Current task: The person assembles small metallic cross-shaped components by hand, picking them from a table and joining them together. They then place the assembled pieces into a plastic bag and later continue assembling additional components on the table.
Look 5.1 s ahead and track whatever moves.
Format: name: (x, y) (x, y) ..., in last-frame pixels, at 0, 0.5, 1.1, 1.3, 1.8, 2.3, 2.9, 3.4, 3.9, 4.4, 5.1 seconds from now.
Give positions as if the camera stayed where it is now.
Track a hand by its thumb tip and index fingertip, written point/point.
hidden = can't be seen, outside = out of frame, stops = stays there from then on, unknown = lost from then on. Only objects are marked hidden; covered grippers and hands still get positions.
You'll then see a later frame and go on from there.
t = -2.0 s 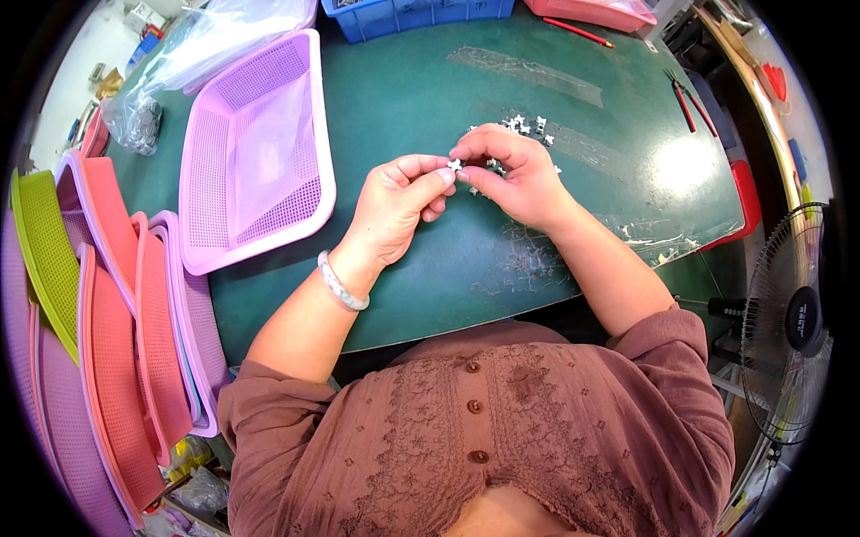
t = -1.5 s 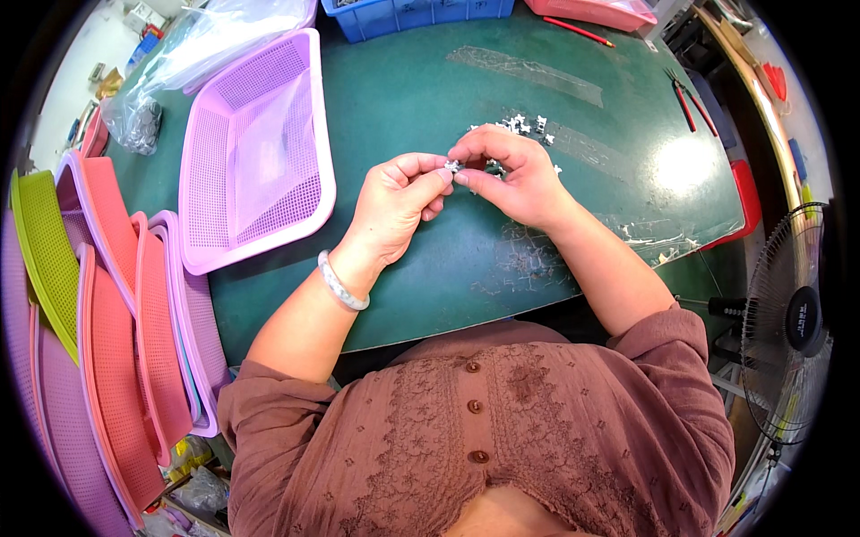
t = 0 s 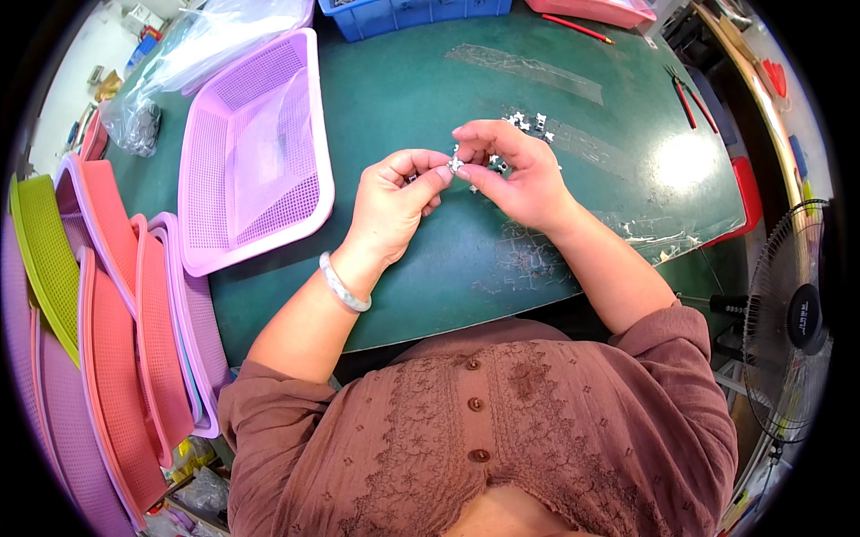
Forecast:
small metal cross-shaped component: (456, 164) (454, 167) (453, 165) (455, 161) (431, 168) hidden hidden hidden hidden hidden hidden
bunch of small metal components: (411, 177) (412, 178) (409, 178) (413, 178) (420, 181) (433, 198) hidden hidden hidden hidden (417, 180)
left hand: (447, 173)/(449, 165) (448, 174)/(452, 166) (446, 170)/(445, 160) (451, 171)/(448, 161) (421, 159)/(438, 156) (442, 171)/(453, 172) (451, 176)/(460, 173) (442, 166)/(454, 178) unknown
right hand: (467, 171)/(460, 137) (468, 171)/(461, 139) (465, 175)/(459, 156) (467, 167)/(459, 137) (485, 169)/(472, 149) (475, 180)/(472, 170) (469, 177)/(466, 163) stops

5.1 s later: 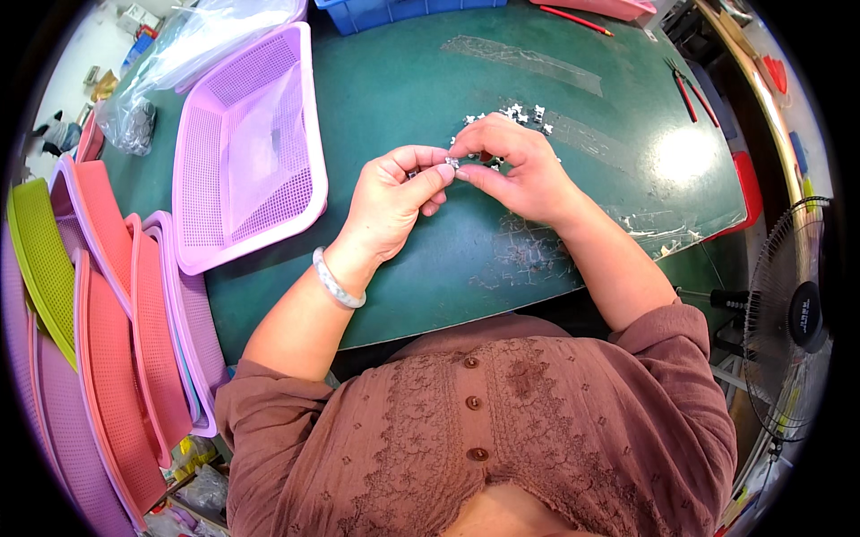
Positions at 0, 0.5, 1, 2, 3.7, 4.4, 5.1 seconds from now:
bunch of small metal components: (413, 173) (412, 174) (412, 174) hidden (428, 190) hidden hidden
left hand: (447, 169)/(451, 161) (447, 173)/(450, 161) (447, 168)/(451, 160) (447, 167)/(452, 161) (435, 158)/(449, 162) stops

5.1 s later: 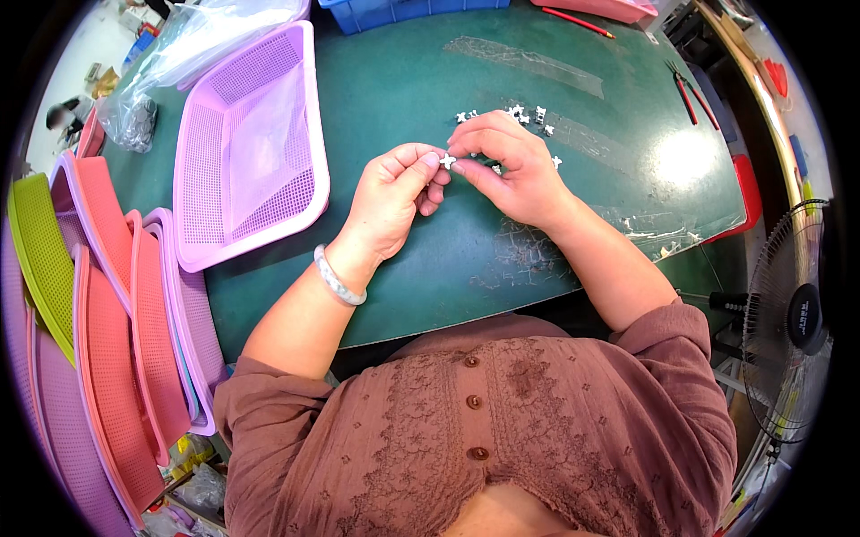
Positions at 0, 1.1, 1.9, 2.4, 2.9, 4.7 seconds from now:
right hand: (464, 166)/(460, 151) (468, 161)/(469, 148) (464, 165)/(465, 152) (466, 164)/(466, 153) (497, 134)/(486, 120) (467, 160)/(459, 151)

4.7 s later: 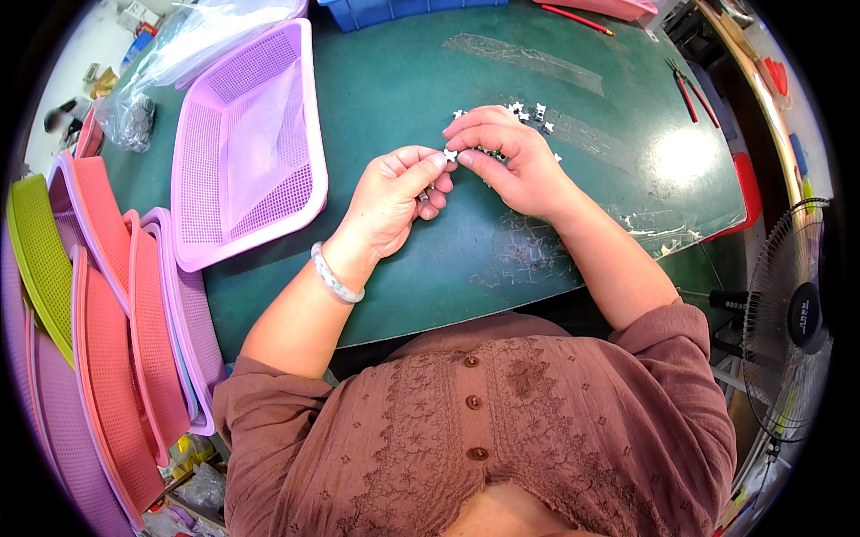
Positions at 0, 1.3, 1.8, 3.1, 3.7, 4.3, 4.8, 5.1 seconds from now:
bunch of small metal components: hidden hidden hidden (411, 166) (427, 193) (416, 165) stops

